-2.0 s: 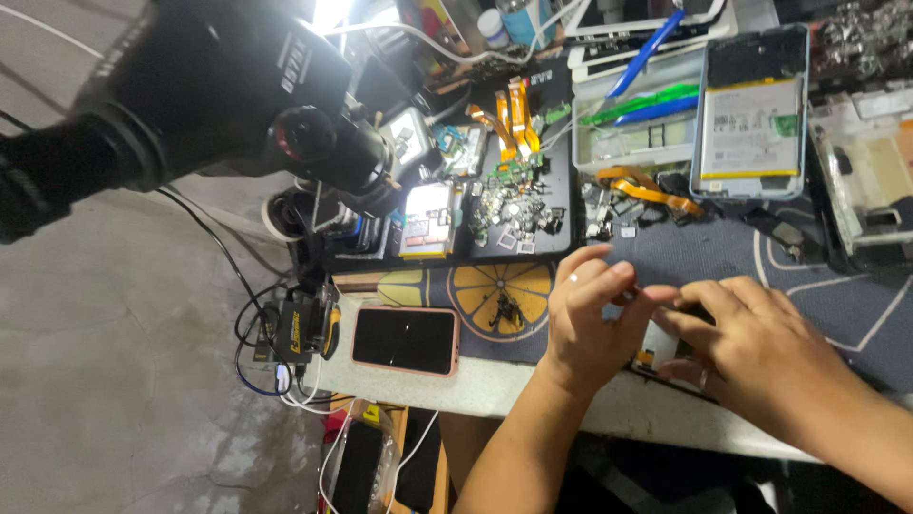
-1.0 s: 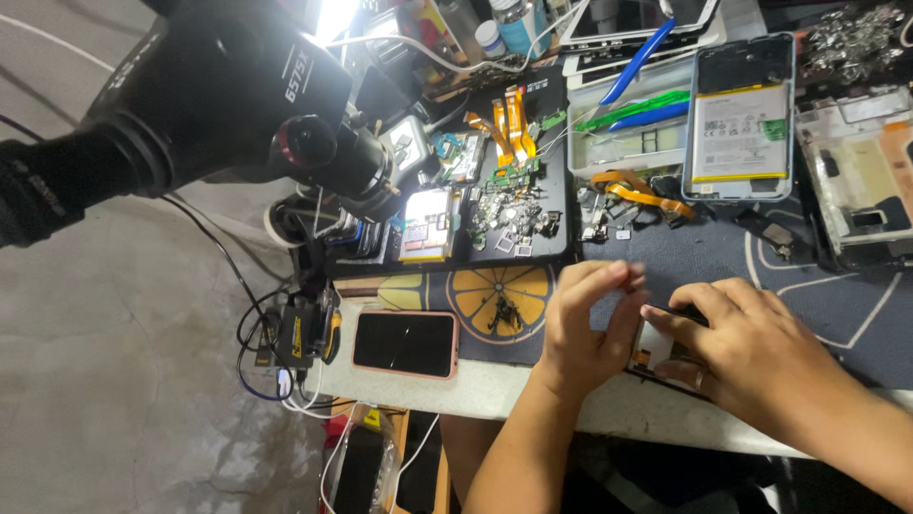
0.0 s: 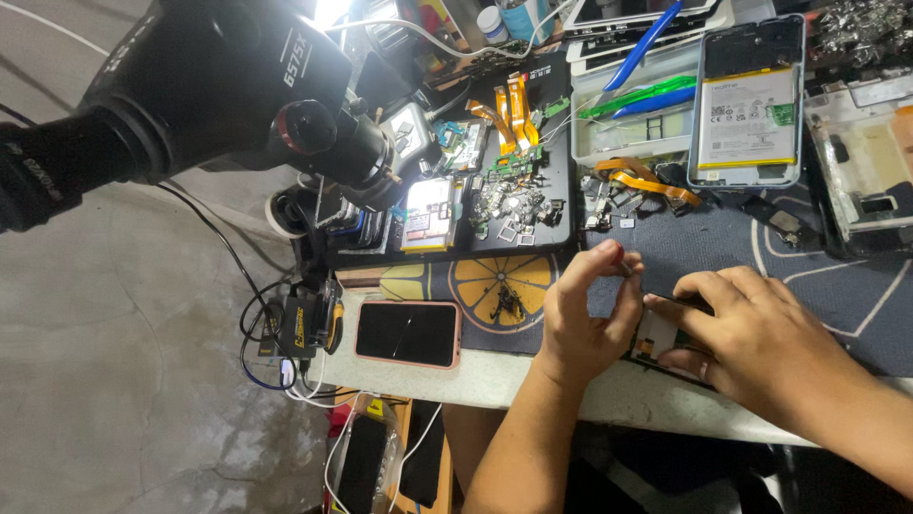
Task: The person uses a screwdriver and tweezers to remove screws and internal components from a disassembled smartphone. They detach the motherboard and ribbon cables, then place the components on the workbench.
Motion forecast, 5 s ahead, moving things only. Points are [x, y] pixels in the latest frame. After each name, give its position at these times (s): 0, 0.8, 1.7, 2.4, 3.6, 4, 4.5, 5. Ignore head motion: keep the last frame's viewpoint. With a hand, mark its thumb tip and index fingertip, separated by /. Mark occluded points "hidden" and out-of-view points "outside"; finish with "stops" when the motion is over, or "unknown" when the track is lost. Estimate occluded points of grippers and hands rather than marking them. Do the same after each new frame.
precision screwdriver with red cap: [626, 267] [610, 266] [632, 278] [592, 289] [586, 290] [596, 299] [601, 301] [605, 302]
disassembled black smartphone: [685, 348] [708, 357] [706, 363] [692, 343] stops
left hand: [636, 275]/[605, 243] [629, 272]/[564, 230] [655, 293]/[600, 243] [608, 292]/[568, 278] [601, 293]/[554, 279] [611, 297]/[570, 284] [616, 300]/[575, 285] [616, 299]/[585, 290]
right hand: [664, 366]/[664, 309] [680, 318]/[687, 301] [680, 321]/[687, 300] [665, 383]/[649, 301] [662, 380]/[683, 296] stops

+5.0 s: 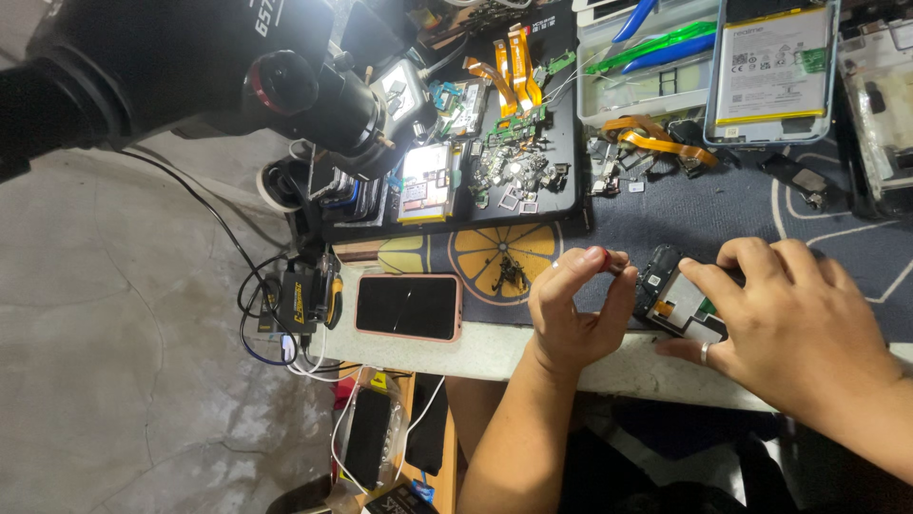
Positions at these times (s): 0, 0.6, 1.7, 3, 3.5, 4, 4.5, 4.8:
precision screwdriver with red cap: [615, 267] [609, 264] [624, 260] [637, 269] [629, 259] [609, 260] [617, 255] [618, 258]
disassembled black smartphone: [708, 313] [707, 314] [708, 314] [731, 324] [729, 328] [725, 330] [724, 338] [725, 340]
left hand: [627, 264]/[594, 254] [644, 260]/[588, 237] [642, 265]/[608, 242] [662, 266]/[626, 247] [635, 262]/[612, 240] [625, 265]/[569, 243] [632, 269]/[588, 232] [634, 267]/[593, 240]
right hand: [671, 353]/[695, 264] [668, 353]/[694, 264] [670, 354]/[697, 265] [666, 312]/[650, 273] [665, 314]/[654, 273] [662, 305]/[669, 279] [672, 287]/[674, 272] [674, 278]/[675, 263]

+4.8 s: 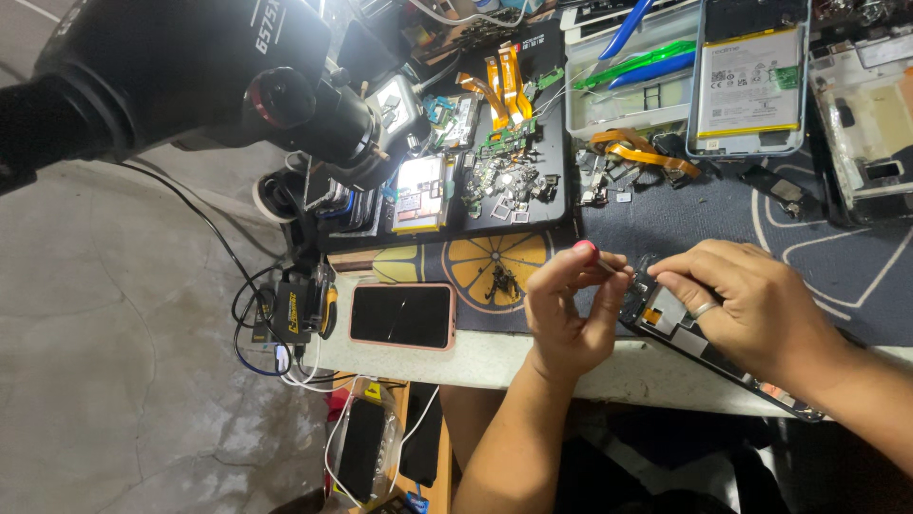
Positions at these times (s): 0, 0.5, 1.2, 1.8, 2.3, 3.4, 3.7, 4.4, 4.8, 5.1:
precision screwdriver with red cap: [605, 266] [611, 271] [622, 278] [654, 300] [655, 302] [671, 277] [659, 284] [649, 281] [643, 283] [606, 280]
left hand: [620, 274]/[580, 248] [626, 277]/[594, 254] [634, 282]/[608, 264] [643, 306]/[634, 300] [681, 301]/[650, 301] [672, 298]/[667, 276] [657, 293]/[650, 274] [649, 288]/[638, 269] [662, 291]/[628, 273] [617, 279]/[569, 264]
right hand: [659, 284]/[660, 270] [662, 299]/[655, 282] [655, 307]/[657, 290] [670, 310]/[664, 287] [676, 312]/[658, 285] [678, 312]/[671, 293] [672, 307]/[664, 287] [666, 306]/[663, 284] [666, 302]/[661, 286] [661, 307]/[655, 288]

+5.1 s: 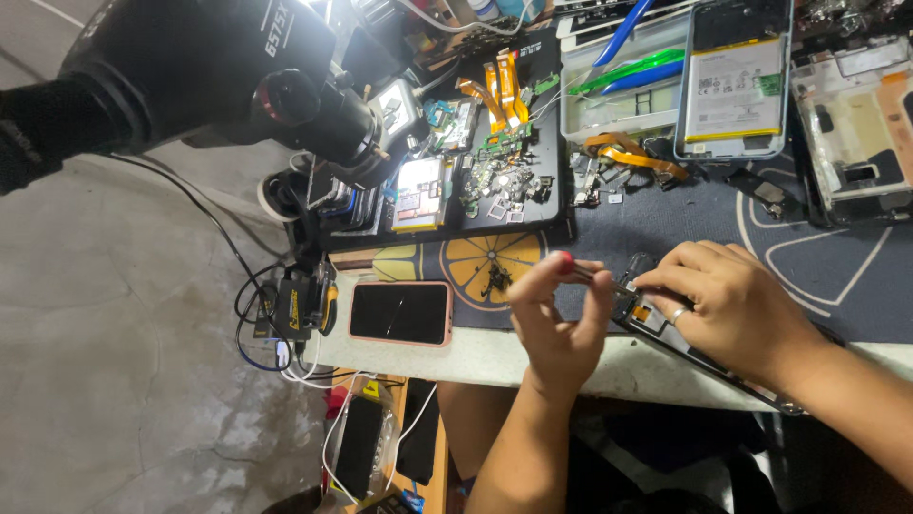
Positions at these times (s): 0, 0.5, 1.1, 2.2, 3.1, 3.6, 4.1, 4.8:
precision screwdriver with red cap: [593, 276] [577, 267] [585, 268] [570, 303] [587, 299] [581, 289] [592, 290] [579, 293]
disassembled black smartphone: [699, 340] [699, 337] [696, 338] [674, 317] stops
left hand: [604, 275]/[558, 260] [587, 266]/[531, 249] [603, 264]/[546, 248] [581, 297]/[538, 297] [597, 293]/[572, 286] [587, 288]/[562, 278] [598, 293]/[579, 281] [608, 285]/[567, 279]
right hand: [648, 305]/[643, 286] [641, 307]/[646, 290] [644, 304]/[653, 288] [631, 339]/[628, 278] [631, 351]/[627, 277] stops

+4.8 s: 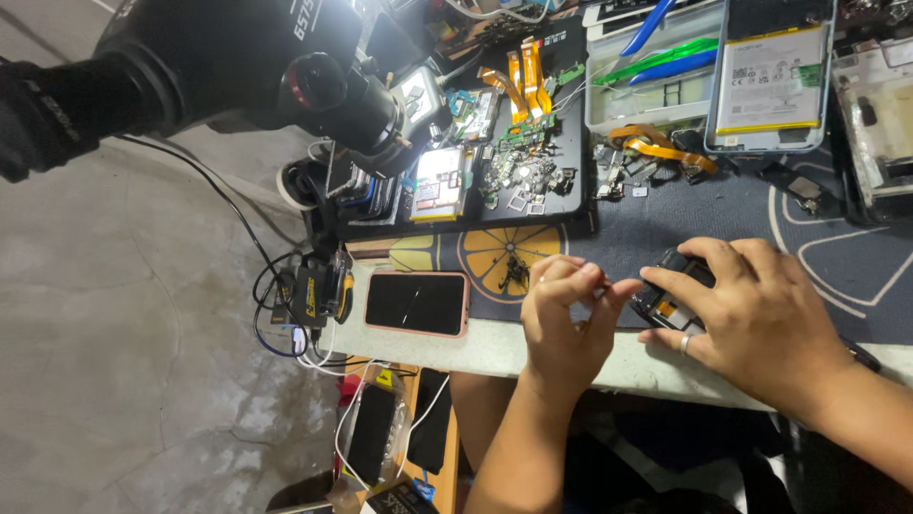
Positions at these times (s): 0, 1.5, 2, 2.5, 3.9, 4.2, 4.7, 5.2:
precision screwdriver with red cap: [603, 287] [627, 289] [615, 285] [616, 286] [605, 298] [607, 302] stops
disassembled black smartphone: [699, 308] [714, 315] [700, 314] [703, 315] [715, 331] stops
left hand: [633, 279]/[593, 272] [637, 287]/[612, 273] [622, 290]/[601, 274] [626, 285]/[594, 266] [624, 294]/[573, 286] [625, 295]/[582, 294] [630, 296]/[589, 295] [633, 300]/[597, 296]
right hand: [656, 344]/[654, 275] [657, 334]/[647, 283] [655, 335]/[648, 284] [658, 333]/[652, 287] [677, 315]/[667, 295] [701, 321]/[663, 300] stops

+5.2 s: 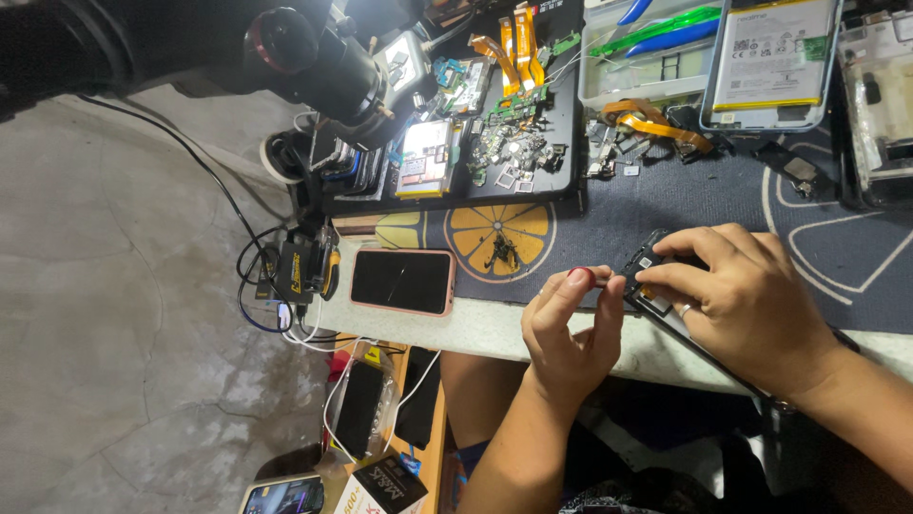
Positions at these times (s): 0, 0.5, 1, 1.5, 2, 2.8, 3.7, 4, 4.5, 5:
precision screwdriver with red cap: [596, 283] [609, 288] [619, 275] [619, 284] [612, 275] [627, 270] [601, 275] [594, 273] [592, 245] [559, 235]
disassembled black smartphone: [702, 314] [700, 315] [708, 308] [709, 312] [711, 310] [710, 312] [709, 312] [711, 311] [721, 325] [727, 323]
left hand: [618, 278]/[579, 273] [628, 282]/[598, 273] [624, 288]/[598, 277] [640, 278]/[603, 272] [638, 271]/[603, 255] [644, 273]/[617, 255] [622, 270]/[585, 264] [610, 273]/[560, 262] [589, 240]/[549, 217] [536, 230]/[504, 229]
right hand: [683, 302]/[648, 280] [683, 301]/[648, 279] [686, 303]/[650, 278] [675, 300]/[655, 278] [665, 304]/[653, 282] [674, 302]/[651, 279] [656, 303]/[661, 277] [657, 304]/[659, 281] [663, 282]/[664, 262] [697, 320]/[720, 231]

